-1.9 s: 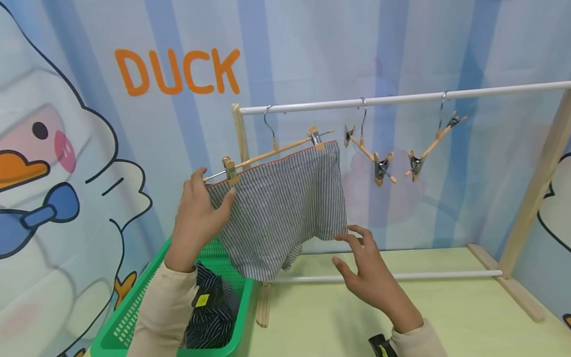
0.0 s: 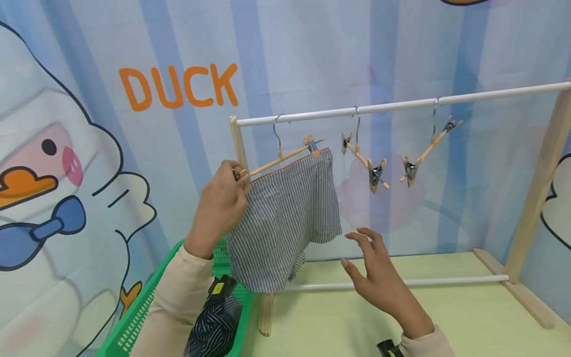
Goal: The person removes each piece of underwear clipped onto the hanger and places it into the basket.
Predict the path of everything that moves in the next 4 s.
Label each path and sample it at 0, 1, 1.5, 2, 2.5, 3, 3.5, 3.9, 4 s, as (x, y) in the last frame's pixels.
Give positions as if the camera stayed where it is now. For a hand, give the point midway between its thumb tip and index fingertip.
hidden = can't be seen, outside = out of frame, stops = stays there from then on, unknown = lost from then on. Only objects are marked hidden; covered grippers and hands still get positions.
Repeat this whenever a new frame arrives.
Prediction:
gray striped boxer shorts: (285, 217) (286, 207) (289, 219) (293, 243) (303, 269) (310, 281) (317, 292) stops
wooden clip hanger: (280, 159) (277, 151) (278, 162) (284, 194) (294, 221) (309, 239) (324, 257) stops
left hand: (248, 173) (241, 171) (240, 184) (246, 211) (254, 236) (262, 249) (269, 256) unknown
right hand: (339, 243) (341, 243) (343, 242) (347, 240) (355, 234) (361, 228) (361, 228) (360, 237) (360, 237)

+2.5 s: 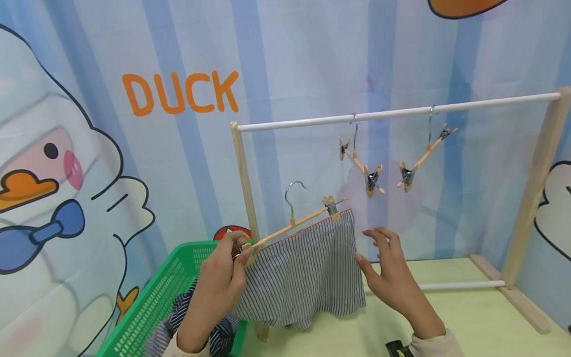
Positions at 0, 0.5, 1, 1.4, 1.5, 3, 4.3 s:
gray striped boxer shorts: (302, 274) (308, 285) (315, 296) (316, 299) stops
wooden clip hanger: (293, 225) (308, 243) (322, 262) (320, 263) (319, 263) (317, 267) (323, 263)
left hand: (253, 240) (260, 253) (268, 260) unknown
right hand: (352, 239) (359, 232) (358, 233) (358, 242) (357, 241) (355, 244) (364, 239)

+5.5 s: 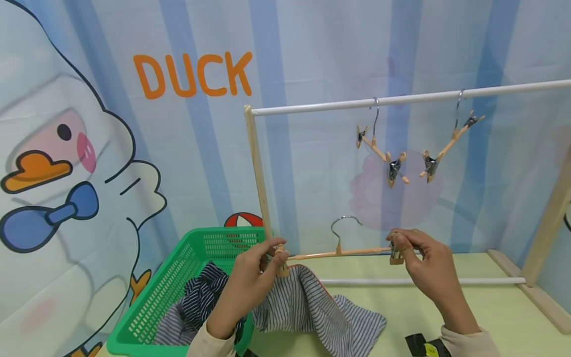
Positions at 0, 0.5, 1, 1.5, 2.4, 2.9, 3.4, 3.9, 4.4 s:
gray striped boxer shorts: (317, 312) (317, 313) (317, 313) (316, 313) (317, 314) (317, 318) (322, 328) stops

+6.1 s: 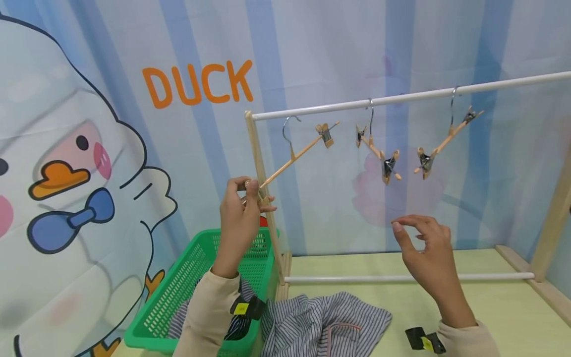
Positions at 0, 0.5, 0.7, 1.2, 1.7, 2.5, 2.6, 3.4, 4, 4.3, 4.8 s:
wooden clip hanger: (293, 160) (291, 145) (295, 145) (302, 151) stops
left hand: (259, 180) (260, 165) (265, 164) (274, 166) (273, 170) (270, 203) (270, 204) (289, 229) (310, 266) (314, 288) (318, 303)
right hand: (385, 222) (384, 222) (384, 223) (383, 224) (378, 227) (373, 230) (372, 231) (363, 238) (358, 240) stops

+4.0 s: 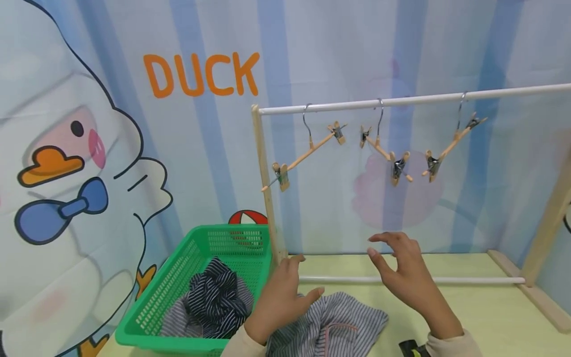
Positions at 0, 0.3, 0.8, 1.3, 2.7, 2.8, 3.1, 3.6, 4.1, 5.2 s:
gray striped boxer shorts: (332, 326) (332, 326) (334, 325) (334, 325) (274, 264) (270, 261) (256, 252) (240, 250) (225, 260) (246, 277)
left hand: (310, 266) (314, 288) (317, 303) (314, 309) (253, 237) (248, 235) (235, 232) (218, 230) (207, 231) (236, 246)

